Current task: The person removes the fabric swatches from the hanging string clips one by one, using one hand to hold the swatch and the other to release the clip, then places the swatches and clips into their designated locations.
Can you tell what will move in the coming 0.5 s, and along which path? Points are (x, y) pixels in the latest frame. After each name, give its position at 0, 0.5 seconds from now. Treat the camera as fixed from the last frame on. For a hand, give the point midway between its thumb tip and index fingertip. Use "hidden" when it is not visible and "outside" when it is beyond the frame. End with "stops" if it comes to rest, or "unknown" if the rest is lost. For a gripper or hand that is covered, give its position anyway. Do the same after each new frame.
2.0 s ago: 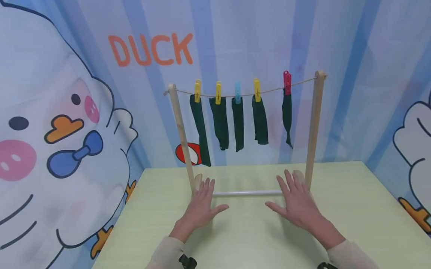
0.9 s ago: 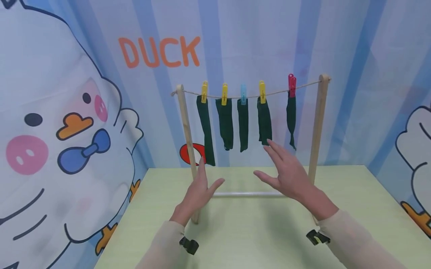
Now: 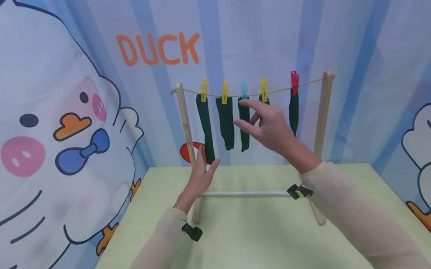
right hand: (235, 115) (219, 90)

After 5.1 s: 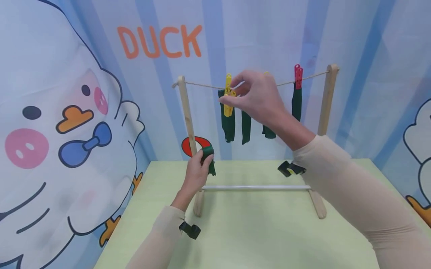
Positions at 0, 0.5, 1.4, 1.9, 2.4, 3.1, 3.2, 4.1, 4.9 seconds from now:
long dark green fabric strip: (209, 156) (211, 158) (214, 174) (214, 178) (216, 181) (218, 203) (218, 207) (217, 220) (216, 221)
yellow clothespin: (228, 105) (262, 128) (309, 187) (336, 221) (333, 233) (334, 235) (334, 236) stops
left hand: (213, 155) (214, 157) (217, 171) (218, 175) (220, 179) (221, 204) (221, 209) (213, 221) (212, 222)
right hand: (225, 97) (253, 123) (295, 178) (321, 206) (318, 216) (318, 217) (318, 217) stops

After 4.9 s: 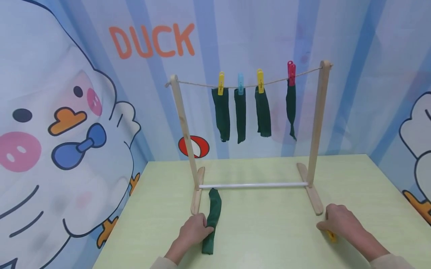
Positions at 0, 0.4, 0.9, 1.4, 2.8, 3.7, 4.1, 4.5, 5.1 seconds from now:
left hand: (210, 221) (209, 211) (205, 180) (207, 161) (215, 131) (217, 125) (218, 123) stops
right hand: (313, 217) (314, 209) (306, 184) (289, 163) (251, 123) (236, 99) (234, 91) (230, 86) (223, 79)

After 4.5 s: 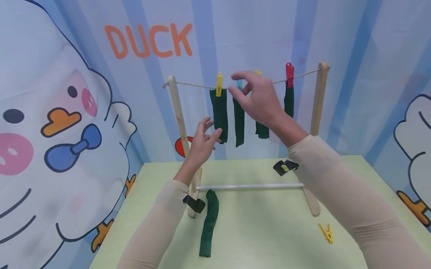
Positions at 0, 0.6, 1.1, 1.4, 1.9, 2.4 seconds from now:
left hand: (215, 122) (216, 121) (216, 122) (220, 125) (222, 131) (223, 131)
right hand: (229, 87) (221, 80) (216, 81) stops

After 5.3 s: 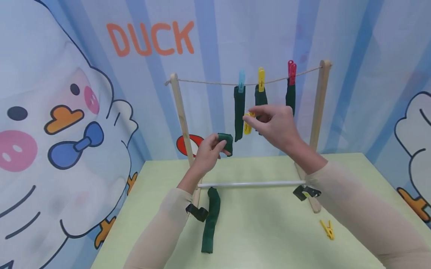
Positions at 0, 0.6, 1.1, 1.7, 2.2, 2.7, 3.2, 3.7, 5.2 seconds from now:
wide dark green fabric strip: (226, 142) (223, 153) (226, 167) (229, 183) (232, 193) (233, 209) (229, 213) (229, 215) (227, 217)
yellow clothespin: (249, 124) (273, 142) (291, 155) (309, 174) (323, 182) (331, 192) (334, 201) (338, 209) (340, 217)
left hand: (226, 141) (223, 152) (225, 164) (227, 179) (229, 188) (230, 203) (226, 209) (225, 211) (222, 211)
right hand: (243, 116) (265, 135) (282, 149) (298, 166) (312, 174) (319, 184) (320, 190) (326, 197) (328, 206)

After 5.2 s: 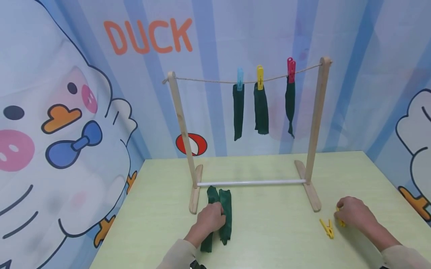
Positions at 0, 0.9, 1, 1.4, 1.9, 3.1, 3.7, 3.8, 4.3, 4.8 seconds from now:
left hand: (221, 210) (222, 177) (221, 172) (223, 158) (223, 145) (229, 130) (233, 124) (234, 124) stops
right hand: (328, 205) (311, 157) (308, 152) (297, 143) (287, 135) (262, 121) (257, 114) (256, 112) (251, 102) (244, 89)

